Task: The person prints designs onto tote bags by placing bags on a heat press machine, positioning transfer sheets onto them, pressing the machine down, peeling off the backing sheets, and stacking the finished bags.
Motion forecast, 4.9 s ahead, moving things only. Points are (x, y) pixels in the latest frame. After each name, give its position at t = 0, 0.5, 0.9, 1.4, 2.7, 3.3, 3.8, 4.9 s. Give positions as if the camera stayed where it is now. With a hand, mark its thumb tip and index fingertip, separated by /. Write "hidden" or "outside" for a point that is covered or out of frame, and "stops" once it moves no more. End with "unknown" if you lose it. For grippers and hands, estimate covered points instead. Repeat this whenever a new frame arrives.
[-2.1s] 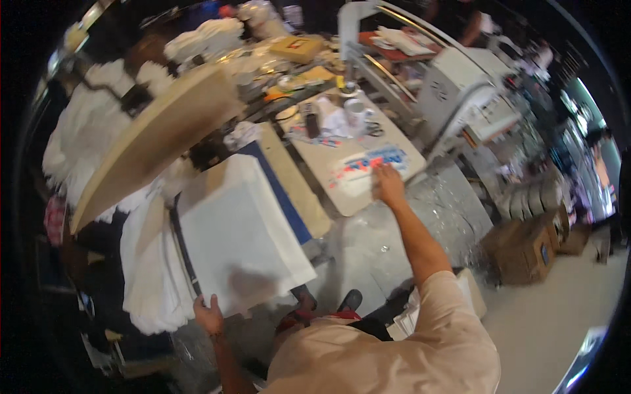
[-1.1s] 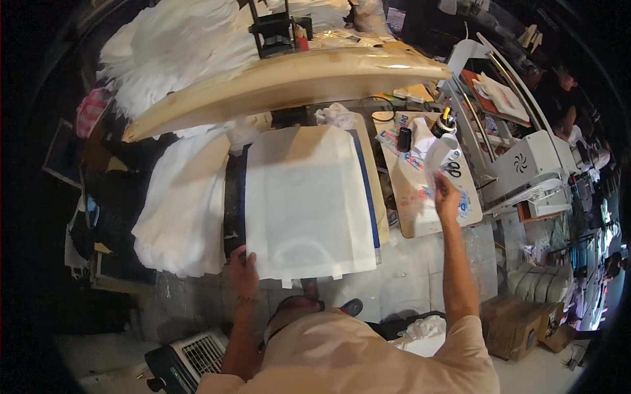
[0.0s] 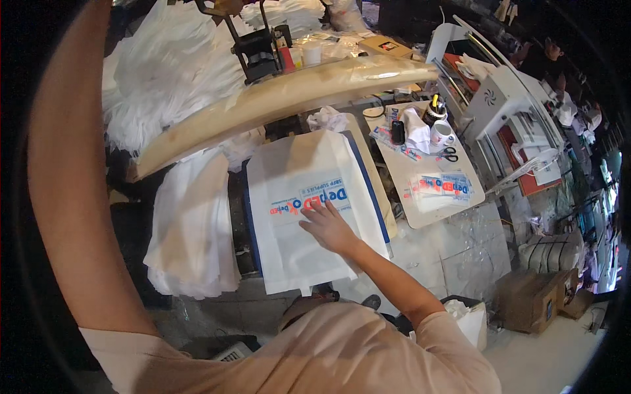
white tote bag: (314, 210) (338, 268) hidden hidden hidden hidden hidden hidden
heat press lid with lever handle: (315, 152) (350, 234) (337, 215) (319, 210) (315, 206) (314, 207) (314, 210) (318, 238)
right hand: (314, 232)/(303, 223) (316, 312)/(324, 306) (317, 329)/(307, 304) (330, 284)/(329, 267) (310, 300)/(321, 293) (312, 299)/(322, 293) (311, 298)/(323, 293) (307, 330)/(334, 310)

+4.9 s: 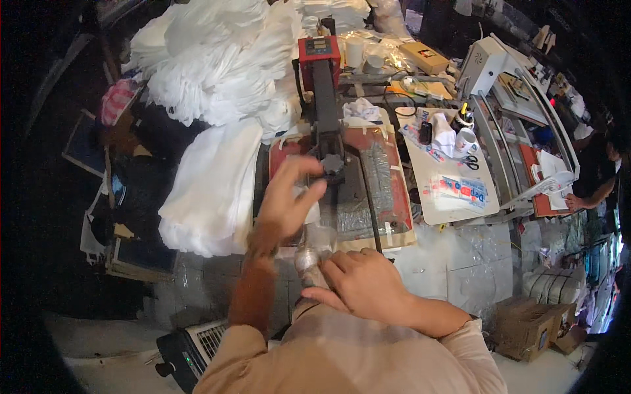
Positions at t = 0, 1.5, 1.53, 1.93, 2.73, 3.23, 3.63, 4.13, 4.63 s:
logo transfer sheet: hidden (323, 177) (323, 177) (331, 181) (339, 172) (345, 183) (342, 180) (331, 170) (314, 130)
heat press lid with lever handle: (340, 187) (318, 70) stops
left hand: (324, 188)/(315, 172) (294, 182)/(290, 163) (294, 182)/(287, 164) (298, 179)/(296, 174) (330, 189)/(328, 186) (351, 222)/(353, 221) (317, 174)/(322, 171) (320, 153)/(318, 152) (293, 138)/(293, 139)
right hand: (311, 291)/(340, 276) (355, 220)/(363, 197) (357, 220)/(365, 197) (361, 218)/(373, 194) (363, 219)/(376, 195) (395, 197)/(394, 185) (392, 186)/(390, 180) (378, 205)/(388, 188) (379, 199)/(391, 185)

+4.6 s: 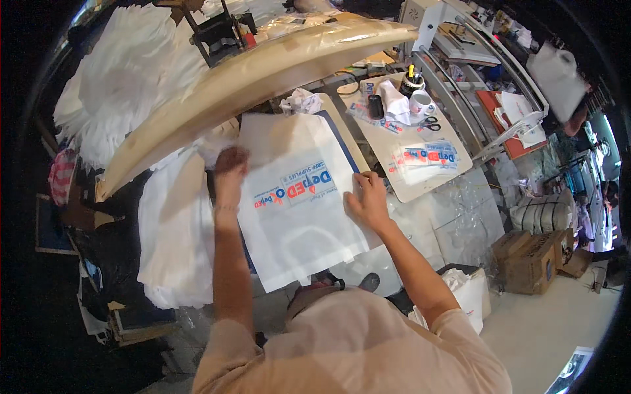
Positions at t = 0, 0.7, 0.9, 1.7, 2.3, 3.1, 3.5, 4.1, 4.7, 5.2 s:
white tote bag: (304, 199) (373, 199) (475, 219) (460, 320) (474, 294) stops
white tote bag: (177, 231) (177, 231) (194, 230) (290, 236) (306, 204) (302, 201) (301, 199) (304, 198) (299, 200) (305, 224)
logo transfer sheet: (427, 156) (427, 156) (427, 156) (427, 156) (427, 156) (429, 158) (430, 125) (302, 184) (294, 186) (288, 190)
heat press lid with lever handle: (251, 79) (251, 79) (251, 79) (251, 79) (251, 79) (251, 79) (251, 79) (251, 79) (254, 87) (282, 189)
left hand: (245, 157)/(245, 158) (195, 245)/(182, 238) (180, 233)/(172, 236) (276, 200)/(273, 182) (255, 234)/(233, 226) (249, 239)/(240, 234) (251, 240)/(241, 235) (225, 169)/(210, 128) (159, 78)/(152, 63) (101, 146)/(78, 125)
right hand: (352, 194)/(360, 176) (402, 183)/(409, 182) (468, 234)/(472, 230) (438, 337)/(432, 341) (443, 235)/(448, 228) (434, 172)/(431, 166) (431, 149)/(432, 143) (302, 215)/(290, 204) (302, 217)/(287, 209) (302, 253)/(297, 249)

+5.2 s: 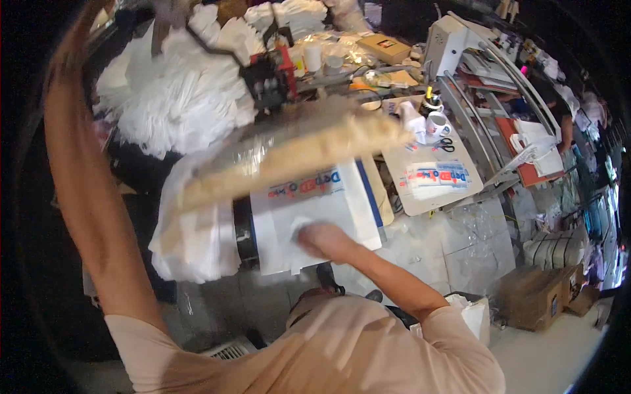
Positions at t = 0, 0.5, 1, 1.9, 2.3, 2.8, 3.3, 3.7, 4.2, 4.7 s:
heat press lid with lever handle: (286, 156) (334, 188) (311, 197) (314, 189) (313, 188) (312, 187) (311, 188) (312, 189) (315, 192) (313, 200)
left hand: (165, 100)/(150, 82) (333, 288)/(331, 275) (338, 281)/(335, 269) (307, 179)/(290, 171) (308, 179)/(293, 171) (307, 178)/(294, 172) (308, 178)/(293, 172) (308, 176)/(294, 171) (307, 173)/(293, 168) (245, 185)/(266, 172)
right hand: (306, 243)/(303, 238) (307, 300)/(296, 267) (307, 273)/(306, 250) (301, 276)/(310, 269) (300, 276)/(310, 268) (300, 276)/(311, 268) (300, 277)/(311, 268) (304, 281)/(326, 274) (302, 279)/(327, 275) (279, 278)/(299, 260)

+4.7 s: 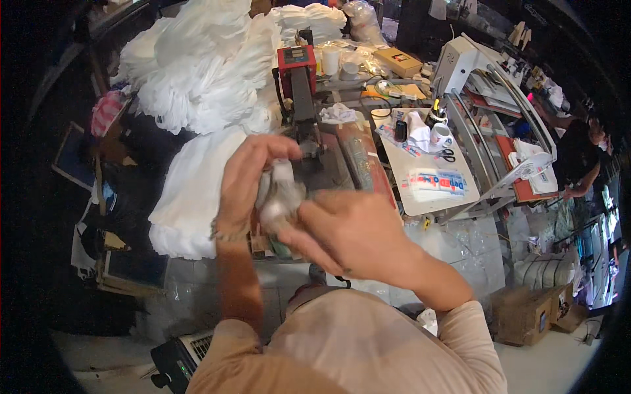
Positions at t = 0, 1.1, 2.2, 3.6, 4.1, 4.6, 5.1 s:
logo transfer sheet: hidden (313, 131) (314, 178) (319, 167) (306, 131) (251, 221) (318, 208)
heat press lid with lever handle: (325, 172) (314, 63) (305, 72) stops
left hand: (267, 146)/(285, 141) (289, 100)/(291, 94) (316, 198)/(315, 198) (310, 140)/(301, 144) (279, 121)/(280, 129) (218, 217)/(221, 218) (271, 198)/(278, 190)
right hand: (292, 234)/(312, 221) (332, 206)/(342, 180) (353, 203)/(369, 180) (353, 202)/(369, 180) (352, 202)/(369, 180) (354, 179)/(369, 165) (344, 174)/(322, 194)

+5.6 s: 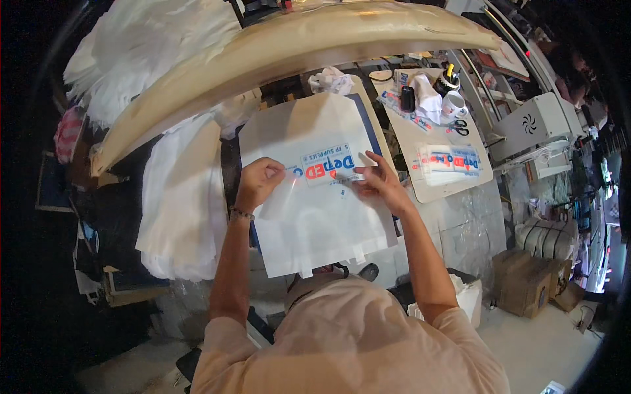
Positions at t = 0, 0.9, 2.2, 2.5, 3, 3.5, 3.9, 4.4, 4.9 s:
white tote bag: (315, 187) (315, 187) (315, 187) (315, 187) (315, 187) (315, 187) (315, 187) (314, 180) (329, 184)
logo transfer sheet: (320, 177) (310, 173) (309, 170) (319, 167) (316, 168) (320, 167) (325, 166) (320, 161) hidden
left hand: (283, 174)/(281, 172) (272, 167)/(271, 162) (274, 163)/(272, 160) (314, 160)/(313, 155) (337, 156)/(339, 152) (335, 152)/(338, 148) (329, 148)/(327, 134) (324, 181)/(320, 178) (249, 298)/(242, 288)
right hand: (370, 168)/(364, 155) (341, 189)/(346, 167) (337, 186)/(341, 164) (338, 187)/(341, 167) (336, 189)/(340, 166) (335, 189)/(340, 168) (336, 189)/(340, 168) (362, 178)/(368, 159) (359, 164)/(371, 156)

